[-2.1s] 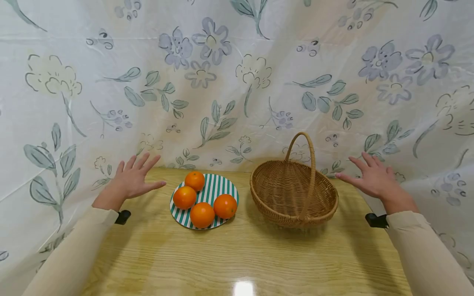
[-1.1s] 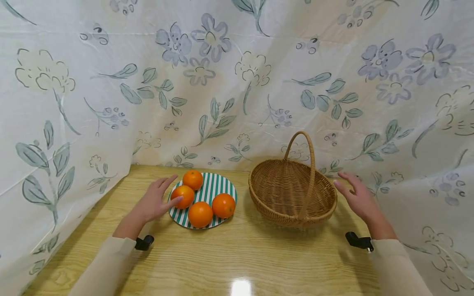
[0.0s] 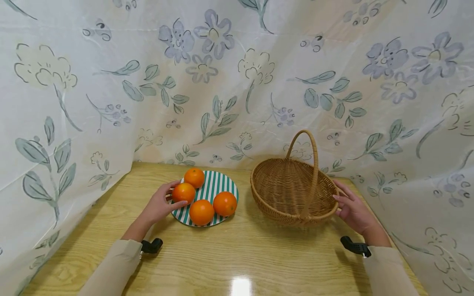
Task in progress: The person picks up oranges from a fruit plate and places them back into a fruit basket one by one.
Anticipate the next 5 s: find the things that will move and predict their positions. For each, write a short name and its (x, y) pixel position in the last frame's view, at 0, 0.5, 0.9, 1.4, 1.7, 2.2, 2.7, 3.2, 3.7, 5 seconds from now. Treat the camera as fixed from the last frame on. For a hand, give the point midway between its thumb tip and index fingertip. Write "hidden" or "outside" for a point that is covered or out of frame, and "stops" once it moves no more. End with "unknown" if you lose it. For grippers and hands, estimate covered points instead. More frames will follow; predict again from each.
large orange: (184, 194) (183, 193) (184, 193) (189, 183) (201, 176) (220, 173) (249, 171) (269, 169) (279, 170) (283, 192)
left hand: (184, 192) (183, 191) (184, 190) (191, 181) (203, 174) (224, 169) (254, 166) (275, 164) (287, 166) (295, 187)

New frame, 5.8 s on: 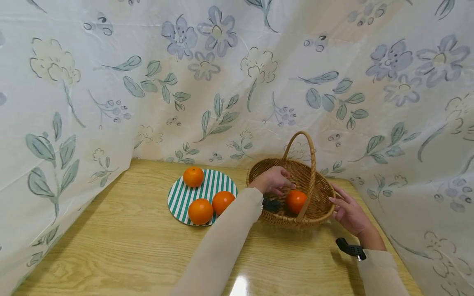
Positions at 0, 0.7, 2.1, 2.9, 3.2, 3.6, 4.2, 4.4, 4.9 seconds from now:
large orange: (200, 211) (200, 211) (200, 211) (200, 211) (201, 211) (203, 203) (228, 184) (237, 179) (259, 169)
left hand: (294, 181) (273, 170) (203, 203) (203, 208) (204, 208) (206, 201) (229, 181) (238, 175) (262, 164)

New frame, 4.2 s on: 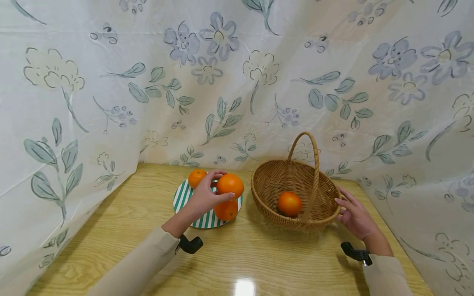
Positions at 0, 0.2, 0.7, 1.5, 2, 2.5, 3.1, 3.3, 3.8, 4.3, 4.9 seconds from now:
large orange: (230, 187) (239, 181) (261, 171) (289, 159) (297, 164) (294, 171) (298, 192) stops
left hand: (232, 184) (242, 177) (265, 166) (291, 158) (299, 163) (299, 170) (295, 174) (297, 169) (284, 162) (266, 167) (238, 178)

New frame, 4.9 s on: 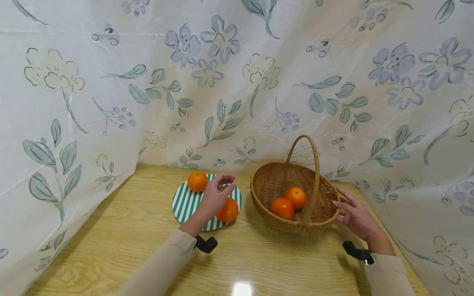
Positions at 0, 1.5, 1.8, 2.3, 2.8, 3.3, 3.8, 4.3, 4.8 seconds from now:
large orange: (227, 210) (225, 207) (225, 207) (226, 208) (226, 205) (228, 202) (235, 194) (241, 186) (252, 179)
left hand: (236, 181) (230, 206) (230, 206) (230, 207) (231, 203) (234, 201) (240, 191) (251, 181) (262, 173)

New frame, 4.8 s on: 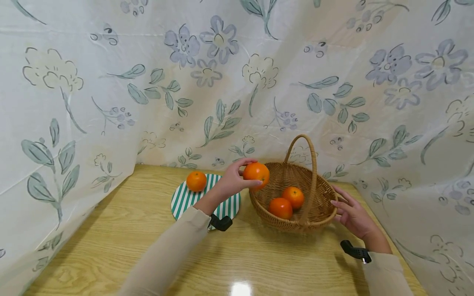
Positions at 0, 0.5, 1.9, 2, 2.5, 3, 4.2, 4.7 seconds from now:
large orange: (256, 176) (272, 170) (285, 171) (285, 172) (283, 178) (283, 177) (277, 187) (277, 187)
left hand: (262, 172) (277, 164) (291, 166) (291, 168) (289, 172) (285, 169) (260, 167) (230, 171)

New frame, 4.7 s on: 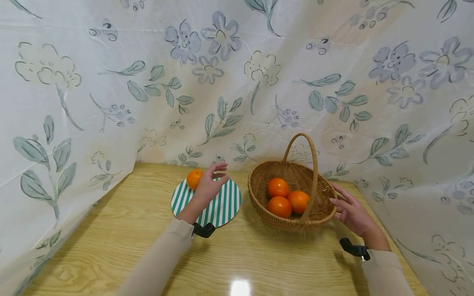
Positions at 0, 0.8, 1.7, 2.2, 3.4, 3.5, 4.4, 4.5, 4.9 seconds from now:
small orange: (196, 179) (196, 179) (198, 178) (196, 180) (198, 178) (198, 178) (198, 178) (199, 178) (205, 182)
left hand: (230, 171) (199, 169) (201, 172) (199, 174) (201, 174) (201, 174) (201, 176) (202, 176) (208, 179)

